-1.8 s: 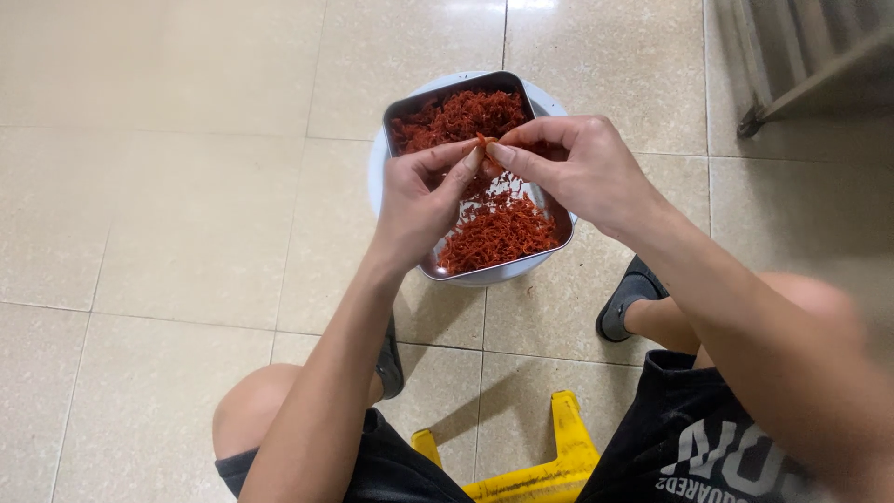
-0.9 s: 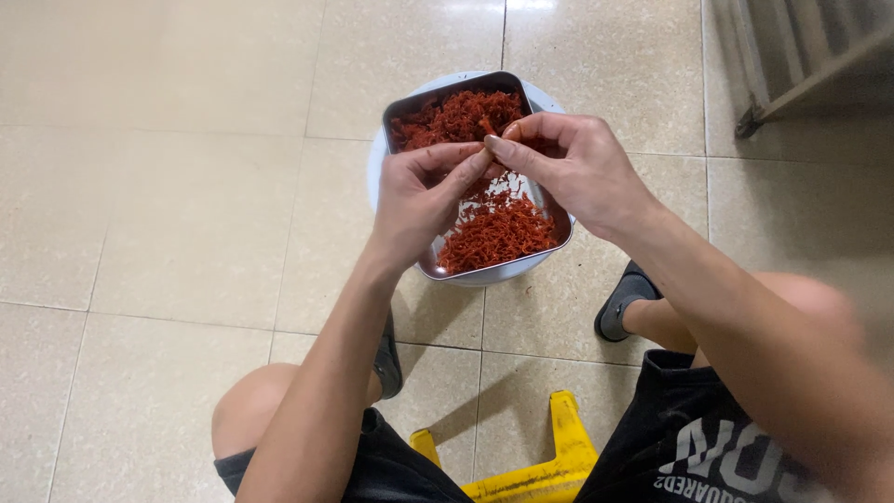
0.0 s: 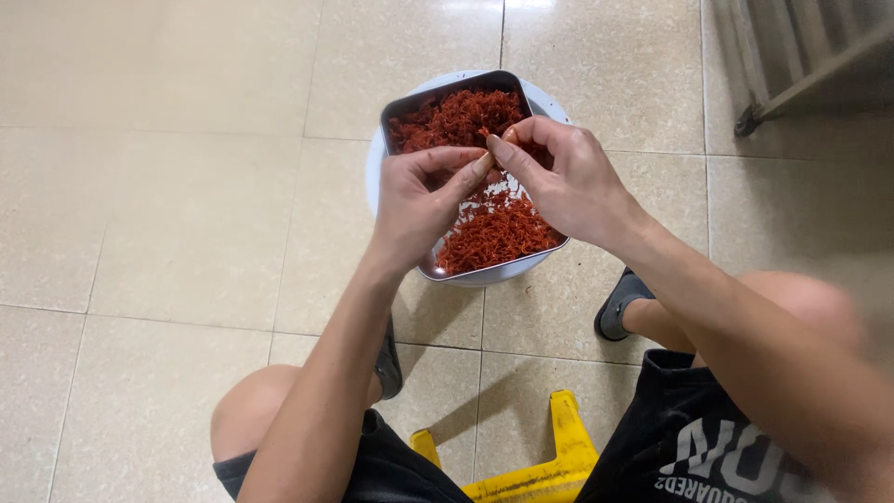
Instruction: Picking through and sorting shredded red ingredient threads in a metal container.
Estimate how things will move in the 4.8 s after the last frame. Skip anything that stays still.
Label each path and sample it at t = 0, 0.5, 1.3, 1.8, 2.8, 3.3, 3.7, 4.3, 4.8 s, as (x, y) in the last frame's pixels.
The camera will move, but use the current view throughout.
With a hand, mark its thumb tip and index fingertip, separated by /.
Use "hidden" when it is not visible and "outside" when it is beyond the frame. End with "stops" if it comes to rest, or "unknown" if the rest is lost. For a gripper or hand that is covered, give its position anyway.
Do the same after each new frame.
clump of red shredded threads: (487, 147) (487, 150) (423, 296) (475, 142) (482, 129) (474, 123) (480, 121) (468, 122) (482, 125)
left hand: (487, 163)/(491, 156) (475, 169)/(480, 161) (409, 304)/(412, 298) (462, 147)/(472, 139) (468, 142)/(476, 134) (466, 138)/(471, 129) (473, 142)/(479, 133) (457, 132)/(464, 124) (466, 136)/(476, 127)
right hand: (497, 148)/(495, 159) (513, 146)/(506, 139) (444, 277)/(443, 288) (496, 145)/(490, 137) (514, 117)/(506, 103) (520, 99)/(513, 108) (496, 125)/(490, 120) (522, 96)/(511, 108) (504, 126)/(491, 115)

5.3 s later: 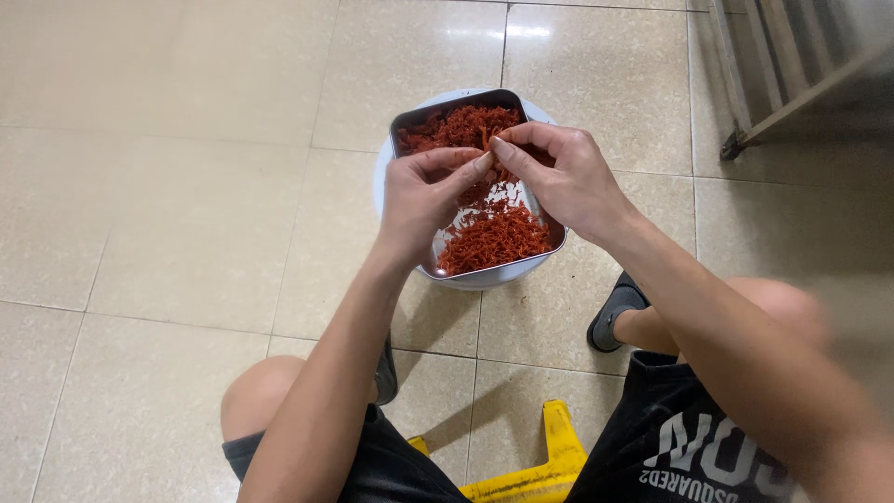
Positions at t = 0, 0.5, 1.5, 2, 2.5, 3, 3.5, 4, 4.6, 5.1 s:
clump of red shredded threads: (490, 149) (488, 149) (491, 151) (493, 157) (488, 153) (488, 161) (488, 178) (479, 214) (468, 198) (489, 173)
left hand: (482, 162)/(484, 155) (470, 159)/(477, 151) (479, 163)/(482, 158) (483, 168)/(487, 166) (478, 162)/(484, 162) (479, 165)/(487, 163) (476, 180)/(474, 184) (485, 235)/(469, 235) (449, 155)/(484, 167) (475, 160)/(487, 160)
right hand: (500, 150)/(496, 147) (525, 132)/(513, 132) (533, 121)/(527, 124) (513, 142)/(500, 136) (506, 147)/(496, 152) (498, 146)/(492, 149) (519, 177)/(509, 171) (518, 209)/(512, 195) (477, 228)/(471, 189) (511, 169)/(498, 143)

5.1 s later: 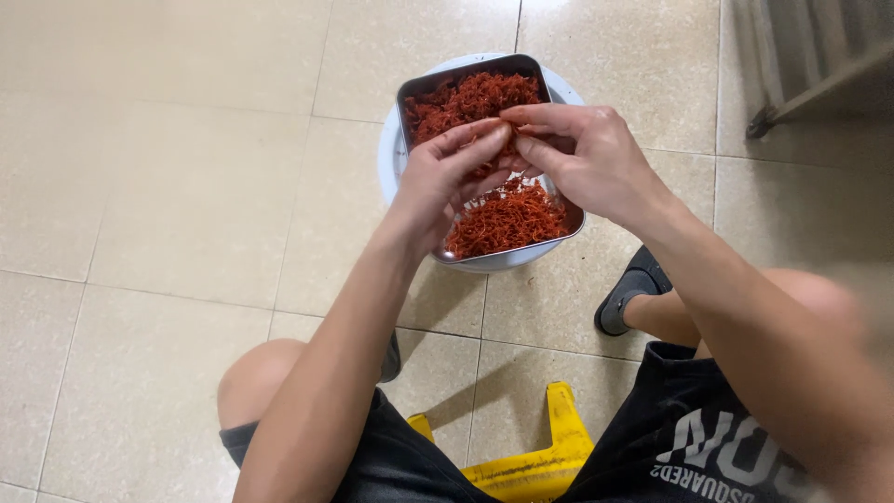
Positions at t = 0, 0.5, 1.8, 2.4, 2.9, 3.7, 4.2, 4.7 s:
clump of red shredded threads: (500, 145) (482, 147) (476, 152) (483, 148) (505, 142) (506, 138) (507, 145) (500, 140)
left hand: (485, 131)/(498, 132) (464, 138)/(487, 128) (469, 145)/(487, 120) (485, 145)/(490, 123) (496, 146)/(505, 142) (491, 147)/(498, 145) (496, 160)/(503, 157) (489, 147)/(497, 145)
right hand: (525, 141)/(510, 113) (536, 127)/(516, 113) (507, 144)/(502, 146) (505, 151)/(511, 141) (524, 115)/(519, 119) (528, 133)/(524, 129) (520, 132)/(514, 139) (515, 141)/(512, 132)

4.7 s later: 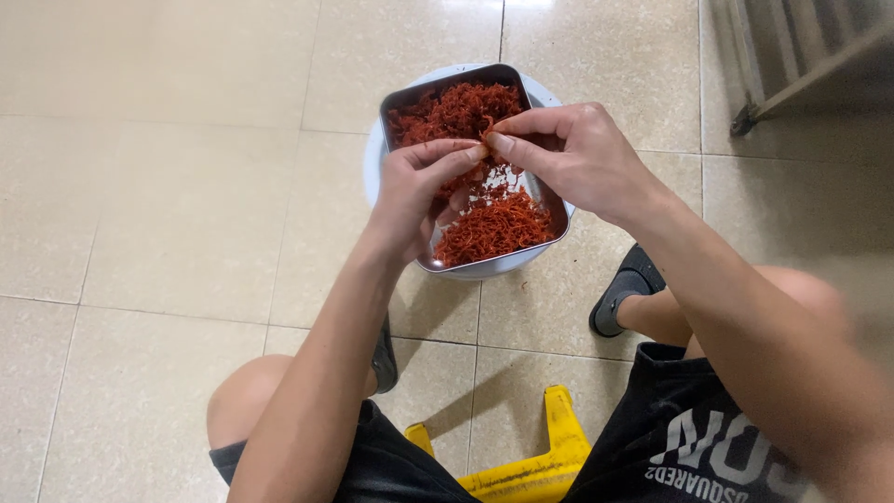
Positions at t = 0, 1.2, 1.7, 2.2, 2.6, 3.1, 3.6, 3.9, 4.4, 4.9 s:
clump of red shredded threads: (485, 145) (483, 144) (482, 146) (484, 147) (484, 144) (487, 141) (477, 160) (466, 170) (463, 166) (467, 152)
left hand: (473, 153)/(482, 150) (464, 158)/(466, 151) (469, 150)/(473, 144) (473, 149)/(476, 142) (472, 150)/(480, 142) (467, 152)/(470, 148) (461, 154)/(477, 158) (441, 148)/(483, 156) (456, 149)/(480, 146) (453, 150)/(468, 144)
right hand: (499, 146)/(496, 137) (528, 119)/(515, 111) (505, 151)/(501, 144) (503, 155)/(500, 146) (510, 142)/(503, 133) (519, 134)/(511, 125) (537, 86)/(517, 106) (508, 137)/(508, 131) (499, 156)/(499, 146) (524, 115)/(520, 102)

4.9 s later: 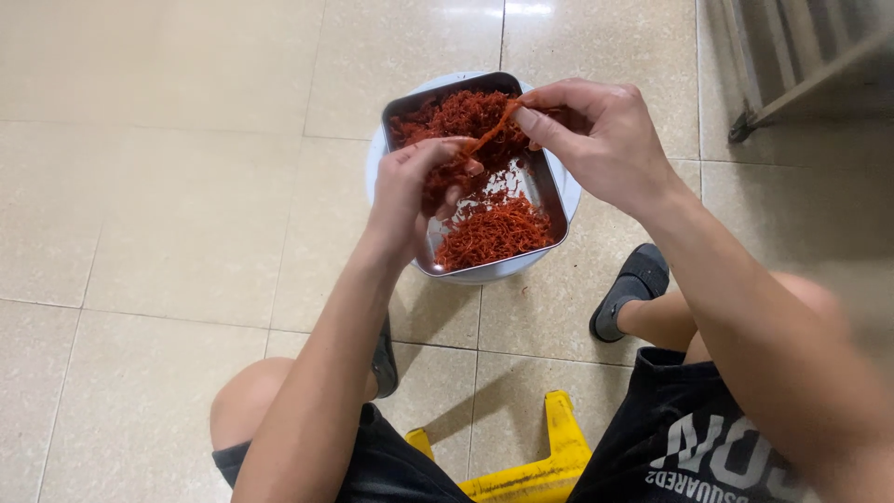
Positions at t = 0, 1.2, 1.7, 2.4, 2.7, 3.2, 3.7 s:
clump of red shredded threads: (468, 154) (494, 146) (496, 150) (468, 166) (466, 169) (472, 161) (487, 147)
left hand: (454, 152)/(468, 147) (480, 158)/(485, 159) (487, 163)/(487, 161) (466, 159)/(470, 165) (457, 161)/(479, 160) (463, 157)/(479, 147) (465, 156)/(474, 141)
right hand: (524, 117)/(520, 105) (507, 145)/(504, 128) (514, 137)/(508, 124) (561, 78)/(544, 61) (498, 142)/(479, 136) (537, 104)/(523, 105) (514, 139)/(508, 134)

